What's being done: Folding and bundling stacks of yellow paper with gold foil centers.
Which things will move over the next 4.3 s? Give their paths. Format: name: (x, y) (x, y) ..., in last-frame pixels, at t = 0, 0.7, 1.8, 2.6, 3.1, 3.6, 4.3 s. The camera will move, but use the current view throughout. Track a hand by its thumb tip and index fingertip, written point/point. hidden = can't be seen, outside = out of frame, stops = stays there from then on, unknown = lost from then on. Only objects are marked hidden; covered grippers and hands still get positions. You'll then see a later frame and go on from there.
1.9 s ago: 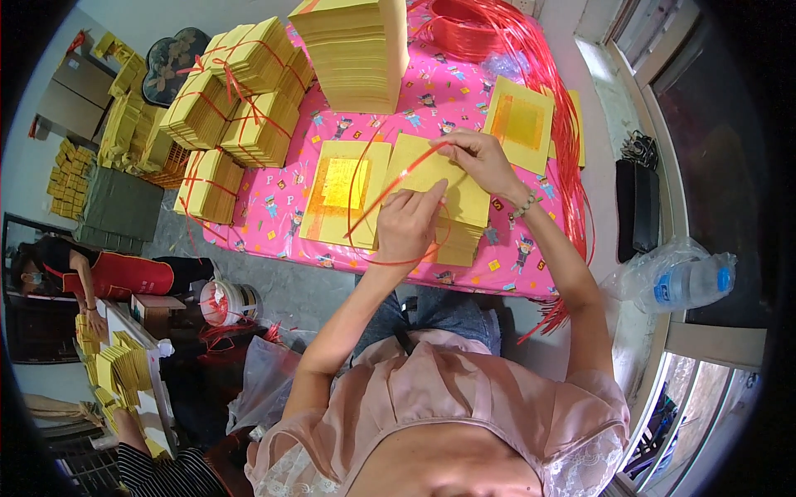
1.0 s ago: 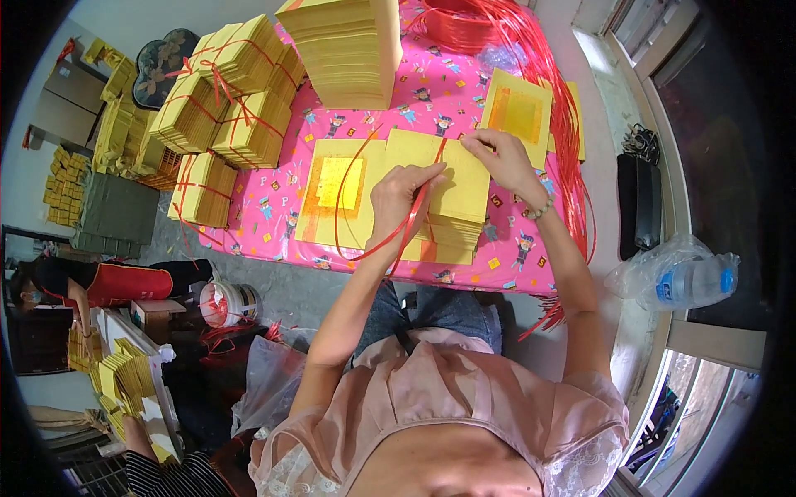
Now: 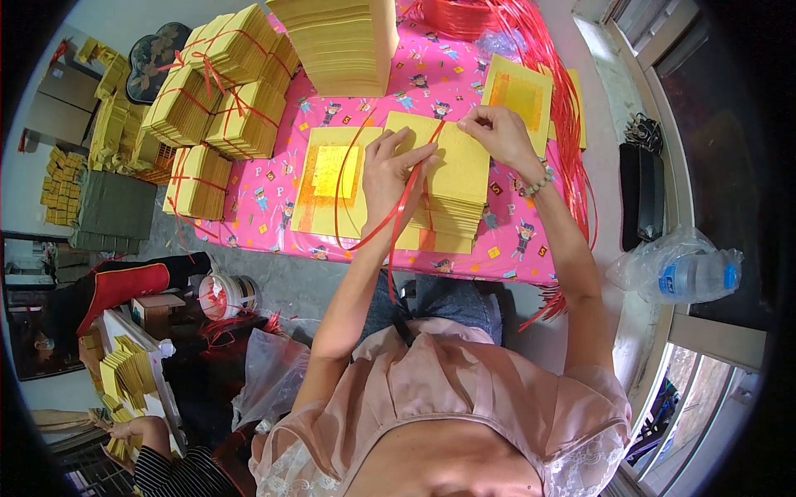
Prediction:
red plastic ribbon strip: (415, 174) (415, 170) (424, 158) (436, 137) (429, 167) (429, 178) (428, 165)
left hand: (431, 160)/(431, 145) (430, 156)/(426, 144) (427, 153)/(417, 143) (428, 149)/(419, 143) (426, 132)/(413, 114) (420, 133)/(410, 132) (412, 135)/(405, 137)
right hand: (461, 124)/(468, 126) (451, 121)/(455, 119) (429, 163)/(428, 147) (440, 152)/(446, 150) (440, 183)/(445, 177) (451, 189)/(454, 188) (513, 181)/(506, 181)

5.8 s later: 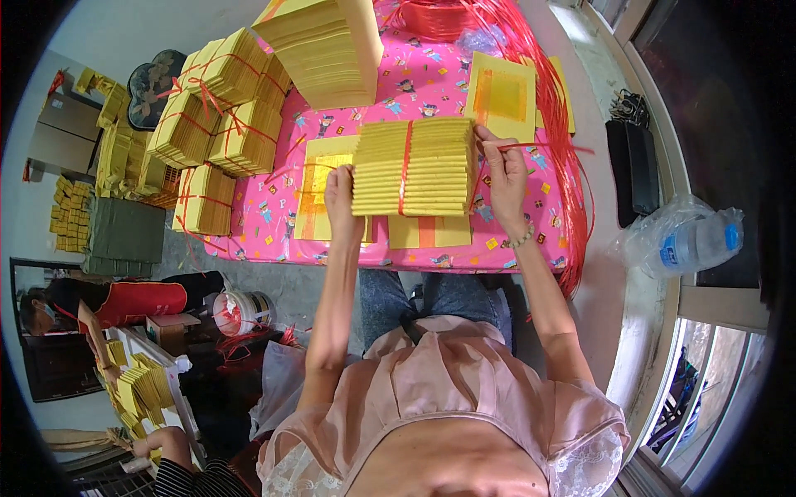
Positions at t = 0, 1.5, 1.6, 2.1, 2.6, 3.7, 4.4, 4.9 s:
stack of folded yellow paper: (413, 168) (440, 194) stops
red plastic ribbon strip: (405, 168) (472, 138) (473, 140) (480, 139) (481, 139) (476, 145) (468, 163) (483, 155)
left hand: (342, 168)/(352, 170) (467, 147)/(473, 143) (478, 152)/(482, 151) (481, 134)/(478, 139) (477, 136)/(464, 126) (473, 161)/(471, 159) (458, 153)/(459, 155) (486, 145)/(481, 154)
right hand: (490, 144)/(484, 143) (482, 138)/(483, 130) (481, 136)/(482, 129) (483, 153)/(479, 150) (484, 149)/(483, 153) (485, 150)/(483, 160) (485, 166)/(484, 176) (489, 164)/(488, 175)

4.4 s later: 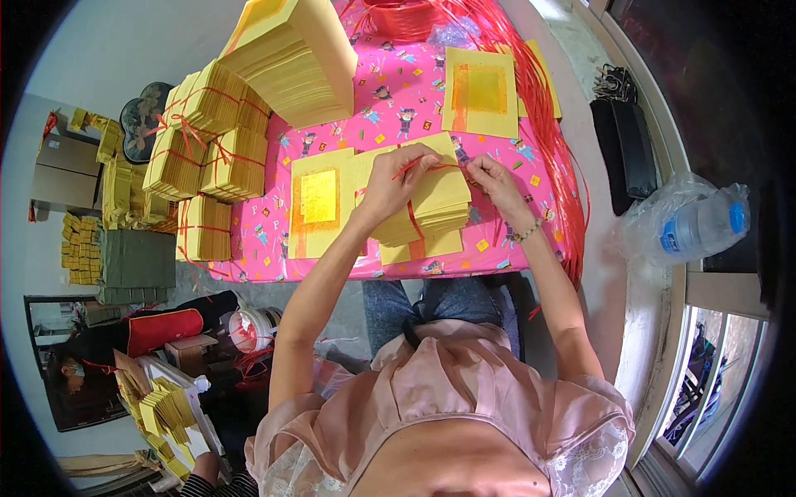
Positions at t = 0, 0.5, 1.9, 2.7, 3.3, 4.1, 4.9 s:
stack of folded yellow paper: (425, 196) (425, 196) (425, 196) (425, 196) (425, 196) (413, 184) (385, 186)
red plastic ribbon strip: (448, 165) (461, 155) (470, 150) (472, 155) (449, 164) (413, 173) (422, 212)
left hand: (433, 158)/(436, 160) (460, 146)/(457, 155) (466, 146)/(470, 156) (463, 153)/(460, 159) (422, 169)/(423, 166) (401, 208)/(362, 186) (400, 217)/(389, 176)
right hand: (467, 165)/(468, 176) (471, 163)/(472, 174) (473, 161)/(472, 156) (486, 146)/(477, 149) (494, 157)/(491, 164) (463, 197)/(461, 167) (452, 230)/(450, 219)

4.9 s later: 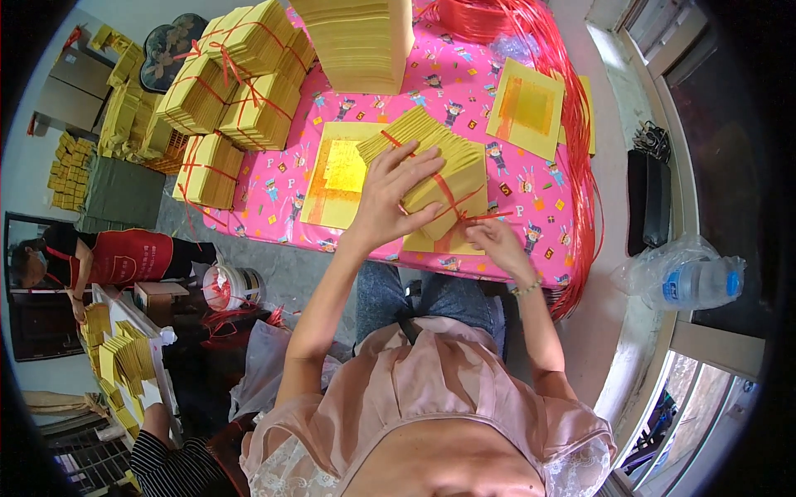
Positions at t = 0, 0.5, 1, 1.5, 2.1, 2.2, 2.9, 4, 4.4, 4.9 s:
red plastic ribbon strip: (453, 206) (441, 169) (437, 168) (438, 166) (438, 167) (437, 166) (435, 166) (446, 175) stops
left hand: (438, 206)/(442, 163) (440, 236)/(425, 207) (435, 213)/(432, 201) (434, 208)/(431, 194) (433, 209)/(433, 197) (433, 212)/(434, 202) (433, 217)/(435, 209) (446, 218)/(360, 178) (456, 199)/(383, 155) (431, 172)/(393, 149)
right hand: (471, 231)/(470, 220) (488, 198)/(488, 181) unknown

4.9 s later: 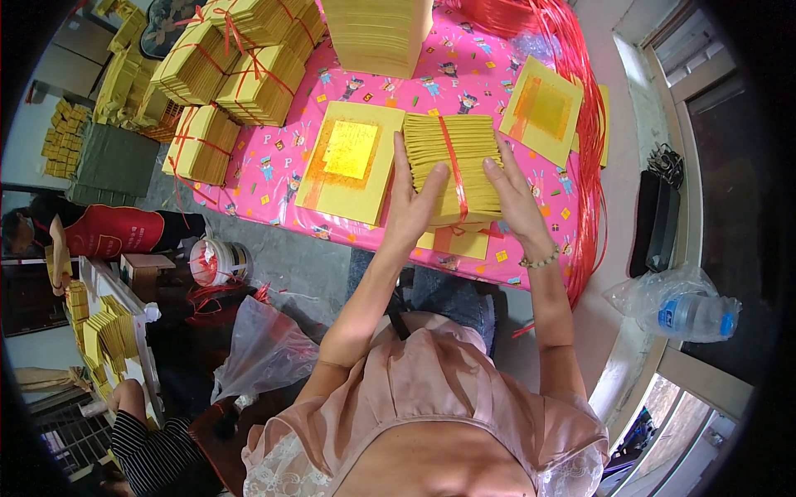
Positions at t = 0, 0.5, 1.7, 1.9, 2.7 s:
stack of folded yellow paper: (453, 169) (455, 170) (447, 163) (418, 157) (374, 179)
red plastic ribbon strip: (455, 169) (455, 170) (444, 169) (400, 188) (347, 180)
left hand: (442, 167)/(402, 137) (440, 164)/(402, 134) (444, 214)/(399, 156) (392, 178)/(390, 151) (307, 185)/(352, 174)
right hand: (487, 160)/(491, 132) (489, 162)/(491, 138) (504, 201)/(489, 169) (483, 209)/(478, 163) (413, 192)/(418, 153)

